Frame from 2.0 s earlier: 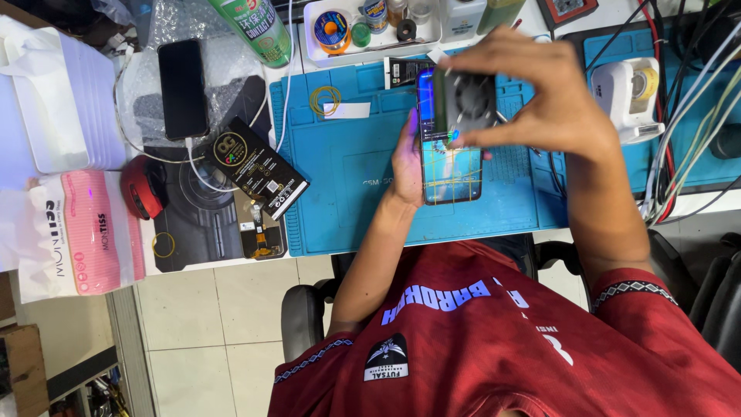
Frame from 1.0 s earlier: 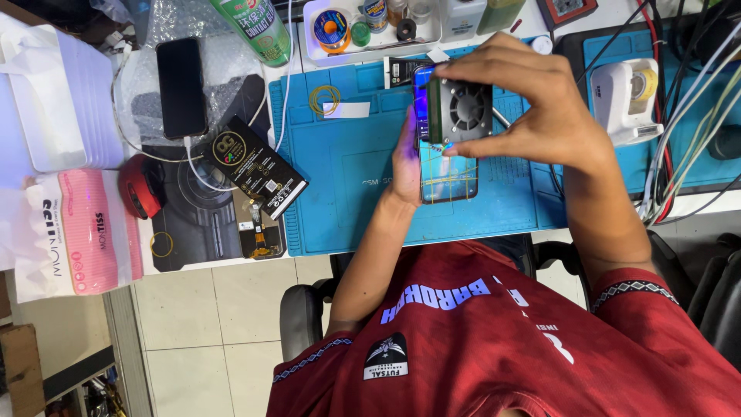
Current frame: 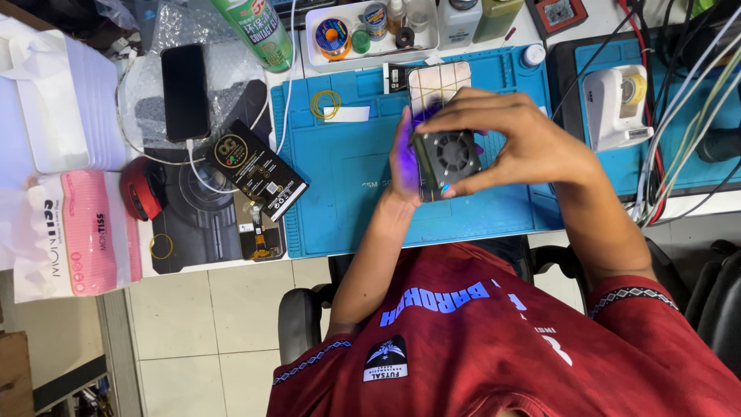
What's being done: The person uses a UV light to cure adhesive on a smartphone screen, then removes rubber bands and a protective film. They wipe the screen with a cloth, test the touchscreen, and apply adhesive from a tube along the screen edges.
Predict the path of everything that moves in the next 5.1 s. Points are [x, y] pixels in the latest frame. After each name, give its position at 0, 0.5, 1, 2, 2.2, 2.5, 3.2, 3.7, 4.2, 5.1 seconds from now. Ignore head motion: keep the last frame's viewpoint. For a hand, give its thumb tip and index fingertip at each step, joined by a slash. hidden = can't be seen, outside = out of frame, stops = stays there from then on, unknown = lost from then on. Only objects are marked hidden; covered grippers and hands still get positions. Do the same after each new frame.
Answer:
UV lamp with cooling fan: [448, 156] [443, 155] [499, 37] [440, 183] [456, 97] [437, 169] [441, 159] [439, 168] [447, 131] [470, 154]
smartphone with printed protective film: [442, 130] [433, 130] [434, 135] [449, 130] [445, 140] [443, 129] [446, 138] [447, 134] [445, 142] [425, 131]
left hand: [402, 115]/[459, 117] [399, 109]/[456, 106] [396, 106]/[456, 99] [411, 118]/[465, 114] [409, 116]/[459, 120] [406, 119]/[449, 118] [410, 121]/[451, 120] [410, 122]/[452, 121] [409, 121]/[453, 115] [388, 115]/[445, 97]
right hand: [454, 190]/[428, 122] [449, 189]/[424, 129] [483, 86]/[494, 15] [433, 210]/[414, 161] [436, 134]/[434, 68] [431, 196]/[415, 138] [436, 183]/[419, 123] [434, 192]/[416, 136] [439, 162]/[427, 101] [462, 182]/[448, 124]

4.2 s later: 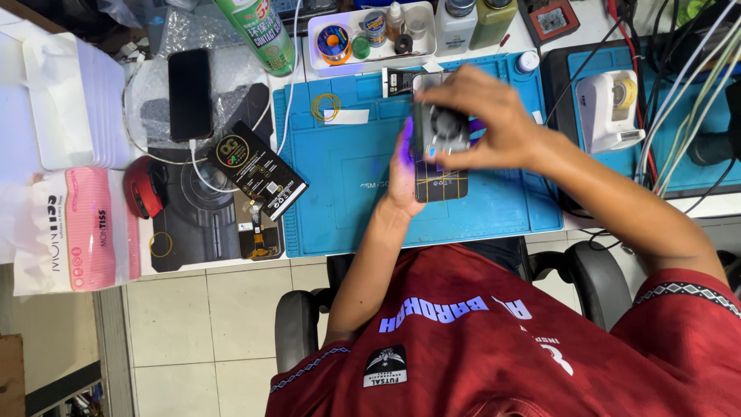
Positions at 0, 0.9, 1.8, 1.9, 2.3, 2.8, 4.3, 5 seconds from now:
UV lamp with cooling fan: [443, 127] [465, 151] [474, 98] [470, 114] [457, 136] [444, 128] [441, 126] [440, 107]
smartphone with printed protective film: [441, 139] [421, 127] [450, 140] [449, 141] [430, 156] stops
black smartphone: [190, 95] [190, 95] [190, 95] [190, 95] [190, 95] [190, 95] [186, 97] [175, 105]
left hand: [407, 121]/[449, 116] [386, 115]/[442, 97] [416, 120]/[469, 125] [415, 119]/[468, 121] [401, 140]/[408, 130] [430, 155]/[418, 130] [211, 90]/[130, 71] [404, 165]/[381, 121]
right hand: [435, 158]/[423, 97] [458, 178]/[444, 120] [453, 132]/[460, 67] [452, 144]/[457, 81] [441, 165]/[439, 104] [432, 156]/[429, 99] [432, 158]/[425, 103] [430, 144]/[430, 88]

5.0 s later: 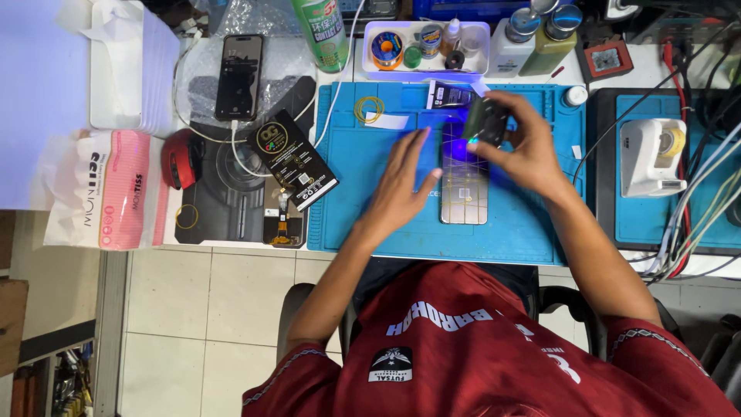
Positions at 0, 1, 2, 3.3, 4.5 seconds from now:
UV lamp with cooling fan: [486, 122] [475, 136] [470, 146] stops
black smartphone: [239, 78] [239, 78] [243, 69] [188, 40] [211, 30]
white charging cable: [234, 144] [234, 144] [235, 139] [238, 156] [192, 122]
left hand: [439, 171]/[426, 125] [439, 173]/[423, 127] [250, 96]/[185, 68] [225, 52]/[182, 56] [247, 49]/[184, 44]
right hand: [468, 155]/[480, 102] [466, 164]/[465, 114] [457, 175]/[457, 124] stops

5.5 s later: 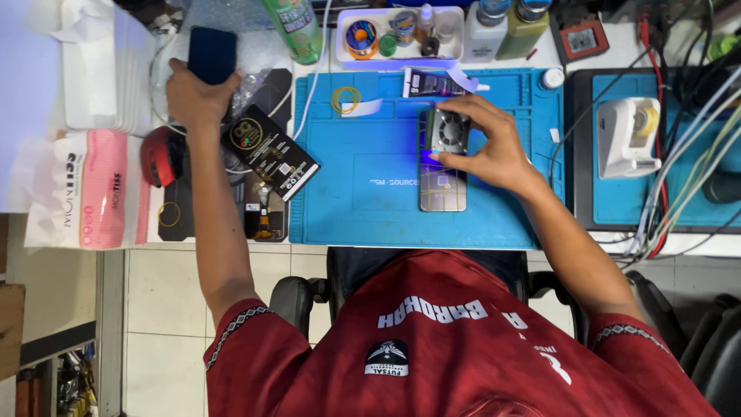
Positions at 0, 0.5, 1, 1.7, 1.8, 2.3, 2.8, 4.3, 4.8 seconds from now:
UV lamp with cooling fan: [448, 131] [459, 120] [474, 105] [488, 133] [484, 158] [482, 114] [469, 110] [493, 124] [520, 137]
smartphone with printed protective film: [442, 161] [442, 161] [442, 161] [442, 161] [442, 161] [442, 161] [442, 161] [453, 159] [451, 140]
black smartphone: [211, 64] [221, 78] stops
white charging cable: [229, 170] [224, 159] [217, 144] stops
left hand: [241, 76]/[186, 72] [253, 85]/[201, 71] [438, 220]/[430, 100] [437, 219]/[424, 107] [443, 214]/[420, 102] [442, 204]/[423, 104] [442, 198]/[418, 108] [482, 173]/[415, 102] [473, 158]/[425, 100]
right hand: [437, 158]/[437, 107] [442, 149]/[448, 95] [456, 138]/[465, 87] [480, 160]/[483, 112] [482, 184]/[475, 138] [470, 145]/[480, 95] [458, 142]/[463, 91] [480, 152]/[496, 105] [500, 159]/[512, 119]

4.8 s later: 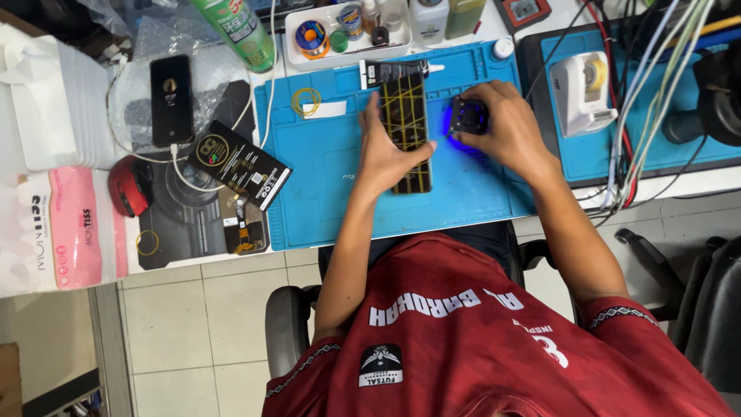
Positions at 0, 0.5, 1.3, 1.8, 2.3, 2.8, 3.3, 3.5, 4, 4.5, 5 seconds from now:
UV lamp with cooling fan: [469, 117] [453, 109] stops
smartphone with printed protective film: [405, 130] [400, 128] [383, 106] [357, 100] [336, 118] [326, 123] [348, 118] [356, 114] [350, 114] [326, 99] [368, 113]
yellow rubber band: hidden hidden [403, 145] [419, 162] [419, 139] [383, 107] hidden hidden hidden [380, 107] [380, 107]
yellow rubber band: hidden hidden hidden hidden hidden hidden [357, 128] [365, 125] [384, 143] [408, 160] hidden
left hand: [433, 144]/[377, 94] [386, 117]/[387, 94] [344, 106]/[383, 74] [322, 113]/[346, 71] [300, 121]/[337, 87] [289, 128]/[325, 90] [317, 118]/[356, 91] [324, 114]/[362, 92] [312, 111]/[345, 79] [283, 108]/[320, 65] [324, 101]/[379, 76]
right hand: [459, 140]/[463, 99] [442, 149]/[436, 118] [430, 138]/[427, 130] [433, 168]/[422, 158] [424, 131]/[417, 125] [383, 110]/[381, 97] [383, 125]/[377, 115] [393, 121]/[388, 112] [418, 148]/[412, 139] [421, 169]/[415, 160] [419, 85]/[416, 71]

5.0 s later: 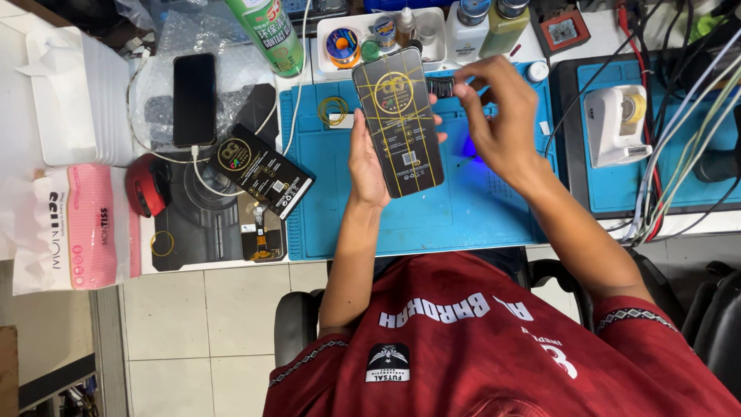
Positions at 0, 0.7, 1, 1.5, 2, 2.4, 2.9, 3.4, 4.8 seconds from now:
smartphone with printed protective film: [398, 123] [405, 131] [382, 125] [345, 122] [379, 131] [393, 137] [405, 139] [407, 140] [397, 154]
yellow rubber band: hidden [411, 121] [406, 149] [449, 169] hidden hidden hidden hidden hidden
left hand: [354, 108]/[412, 87] [361, 107]/[417, 100] [330, 115]/[378, 87] [295, 130]/[329, 85] [330, 115]/[390, 94] [347, 117]/[410, 104] [362, 120]/[425, 113] [366, 120]/[428, 115] [356, 129]/[415, 124]
right hand: [451, 98]/[450, 85] [453, 137]/[439, 126] [455, 160]/[449, 155] [469, 169]/[458, 162] [443, 115]/[433, 105] [439, 90]/[443, 82] [431, 107]/[433, 96] [443, 106]/[439, 87] [427, 111]/[420, 110]

